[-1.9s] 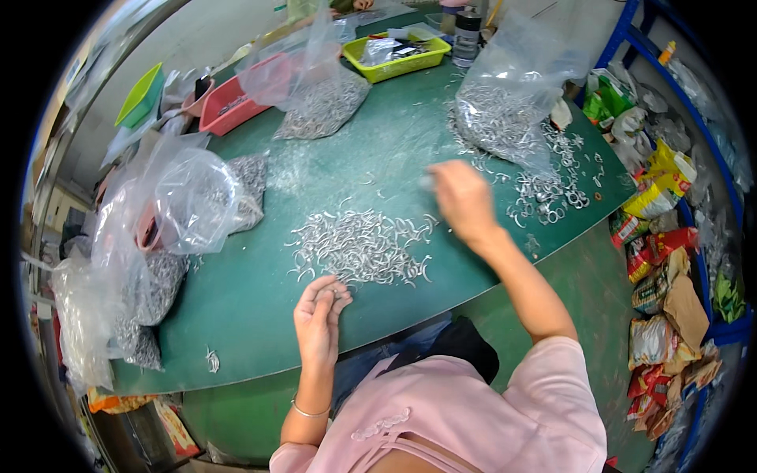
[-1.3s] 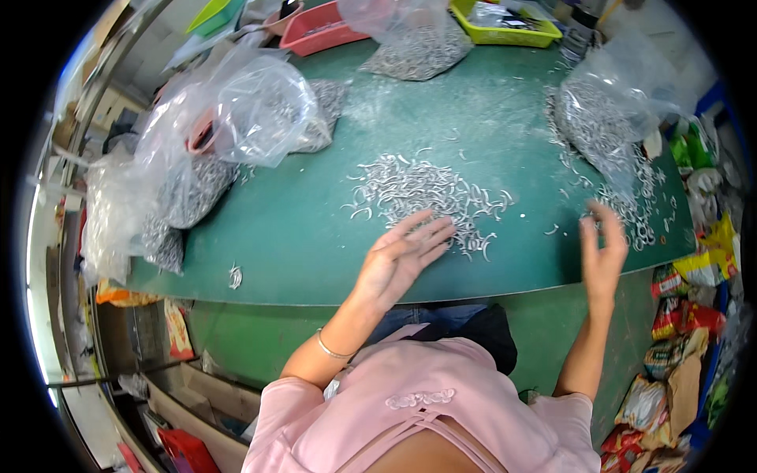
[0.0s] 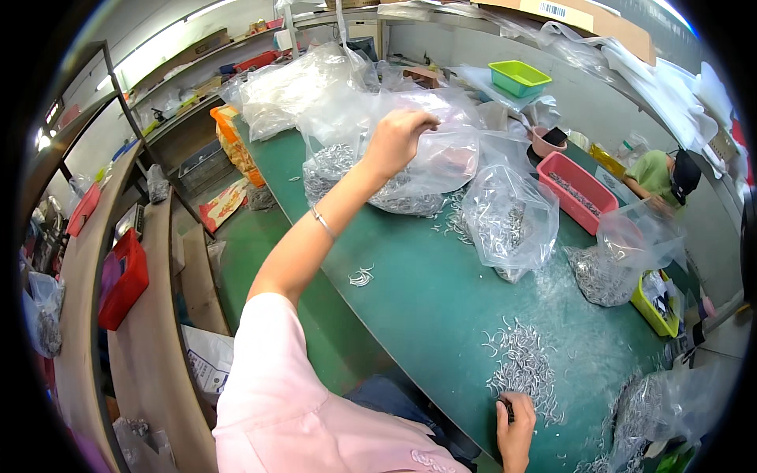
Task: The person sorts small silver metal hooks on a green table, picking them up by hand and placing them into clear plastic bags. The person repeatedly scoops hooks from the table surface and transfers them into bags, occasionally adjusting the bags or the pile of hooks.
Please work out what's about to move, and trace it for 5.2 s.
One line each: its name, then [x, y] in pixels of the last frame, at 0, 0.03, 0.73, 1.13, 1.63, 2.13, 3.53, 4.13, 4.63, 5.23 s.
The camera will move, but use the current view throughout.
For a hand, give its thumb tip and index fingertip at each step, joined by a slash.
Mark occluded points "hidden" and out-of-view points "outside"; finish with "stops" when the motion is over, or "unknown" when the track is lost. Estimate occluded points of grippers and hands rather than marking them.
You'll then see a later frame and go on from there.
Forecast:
left hand: [425, 131]/[431, 128] [430, 128]/[436, 125] [443, 191]/[463, 176] [510, 354]/[533, 335] [530, 342]/[539, 336] [513, 311]/[520, 299] [441, 138]/[441, 136] [441, 149]/[447, 147] [421, 122]/[420, 121] [480, 355]/[523, 332]
right hand: [498, 406]/[503, 398] [498, 406]/[503, 398] [524, 431]/[558, 414] [492, 389]/[529, 372] [550, 364]/[565, 351] [526, 403]/[535, 385] [538, 389]/[542, 376] [539, 387]/[544, 378] [540, 388]/[549, 377] [516, 434]/[552, 417]

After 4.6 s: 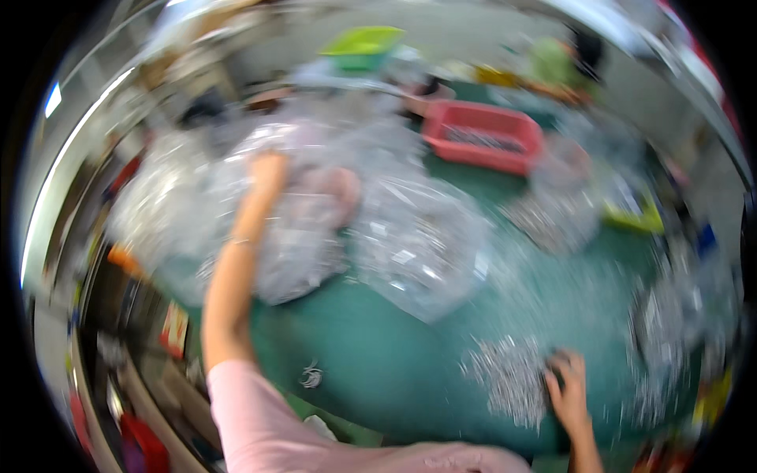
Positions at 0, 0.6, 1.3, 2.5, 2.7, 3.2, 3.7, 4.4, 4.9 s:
clear plastic bag of hooks: [296, 236] [297, 262] [297, 262] [297, 262] [297, 262] [297, 262] [284, 252] [301, 236] [293, 255]
left hand: [280, 169]/[279, 166] [470, 399]/[501, 363] [478, 359]/[488, 355] [450, 381]/[460, 373] [460, 377]/[471, 362] [448, 410]/[461, 402] [218, 218]/[234, 206] [279, 181]/[289, 166] [371, 362]/[387, 341]
right hand: [549, 376]/[552, 361] [548, 423]/[576, 390] [569, 360]/[569, 351] [538, 357]/[543, 354] [530, 387]/[534, 383] [487, 347]/[491, 330] [508, 397]/[499, 377] [504, 400]/[497, 380] [474, 418]/[464, 393]

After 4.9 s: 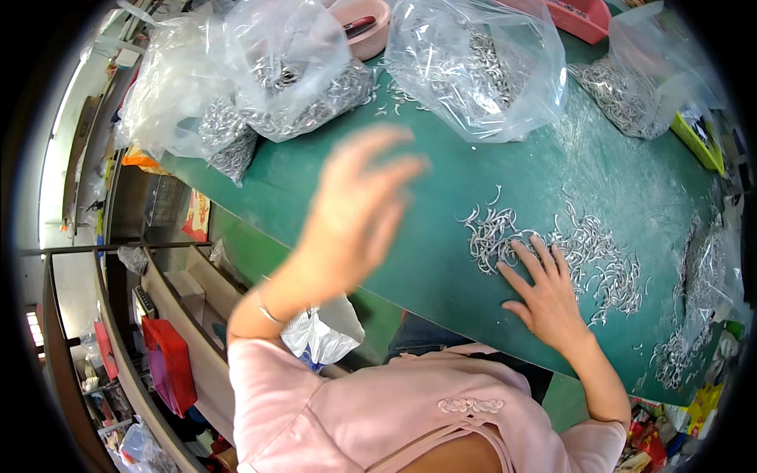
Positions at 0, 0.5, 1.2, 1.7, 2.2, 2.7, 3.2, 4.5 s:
pile of small silver hooks: [568, 251] [584, 253] [592, 261] [593, 263] [600, 264] [585, 256] [588, 269] [590, 268]
left hand: [393, 199]/[419, 164] [487, 199]/[485, 188] [499, 307]/[516, 301] [501, 305]/[515, 299] [506, 311]/[515, 307] [527, 331]/[541, 334] [512, 300]/[530, 297] [519, 331]/[536, 321]
right hand: [511, 303]/[505, 266] [605, 275]/[617, 252] [600, 307]/[605, 301] [559, 347]/[565, 327] [554, 333]/[570, 305] [602, 290]/[621, 267] [604, 333]/[612, 326] [612, 350]/[622, 341]

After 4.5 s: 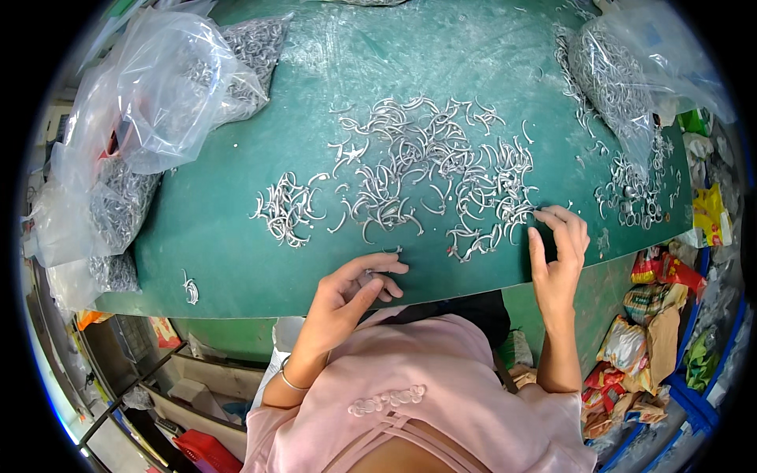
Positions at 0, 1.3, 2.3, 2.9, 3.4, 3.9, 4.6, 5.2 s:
pile of small silver hooks: [435, 166] [435, 166] [435, 166] [435, 166] [403, 169] [413, 170] [369, 174] [369, 174]
clear plastic bag of hooks: [104, 192] [104, 192] [104, 192] [100, 196] [111, 212] stops
few curved silver hooks: hidden hidden hidden hidden hidden hidden [293, 267] [270, 269]
left hand: [378, 280]/[395, 258] [347, 253]/[370, 238] [238, 254]/[251, 231] [70, 224]/[78, 209] [176, 284]/[158, 261] [279, 245]/[275, 227] [296, 286]/[276, 256] [284, 283]/[261, 259]
right hand: [534, 232]/[540, 215] [388, 281]/[381, 259] [358, 243]/[344, 234] [373, 264]/[361, 254] [326, 237]/[290, 206] [391, 160]/[379, 142] [339, 287]/[310, 263] [335, 258]/[327, 247]

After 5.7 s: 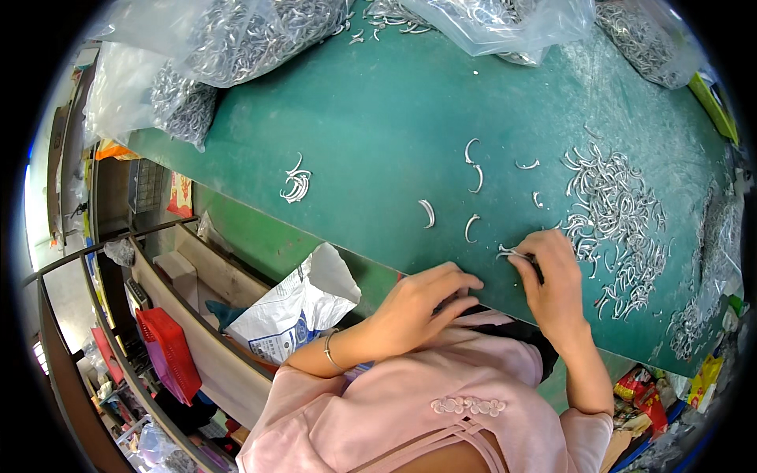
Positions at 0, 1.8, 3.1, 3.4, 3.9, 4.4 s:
few curved silver hooks: [427, 214] [429, 206] [417, 197] [410, 194] [306, 176] [306, 176]
left hand: [469, 303]/[477, 286] [461, 252]/[471, 227] [428, 220]/[439, 203] [416, 214]/[425, 197] [365, 201]/[371, 182] [466, 210]/[480, 190]
right hand: [518, 258]/[522, 245] [532, 197]/[537, 187] [567, 224]/[569, 216] [569, 215]/[567, 207] [565, 230]/[564, 217] [546, 207]/[550, 198]

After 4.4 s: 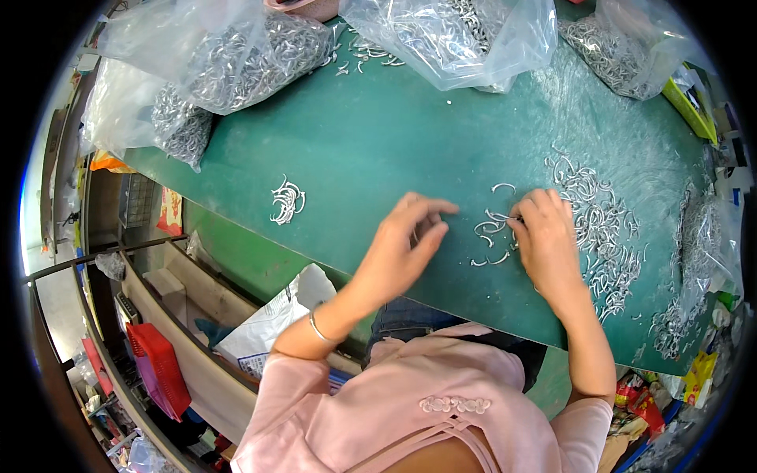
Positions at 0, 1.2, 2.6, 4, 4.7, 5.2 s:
left hand: [440, 230]/[452, 211] [466, 234]/[475, 218] [459, 242]/[469, 223] [444, 171]/[440, 160] [439, 178]/[440, 161] [444, 176]/[447, 163]
right hand: [516, 223]/[519, 215] [538, 222]/[542, 206] [516, 262]/[522, 229] [527, 215]/[535, 212] [495, 170]/[493, 153] [514, 219]/[512, 205]

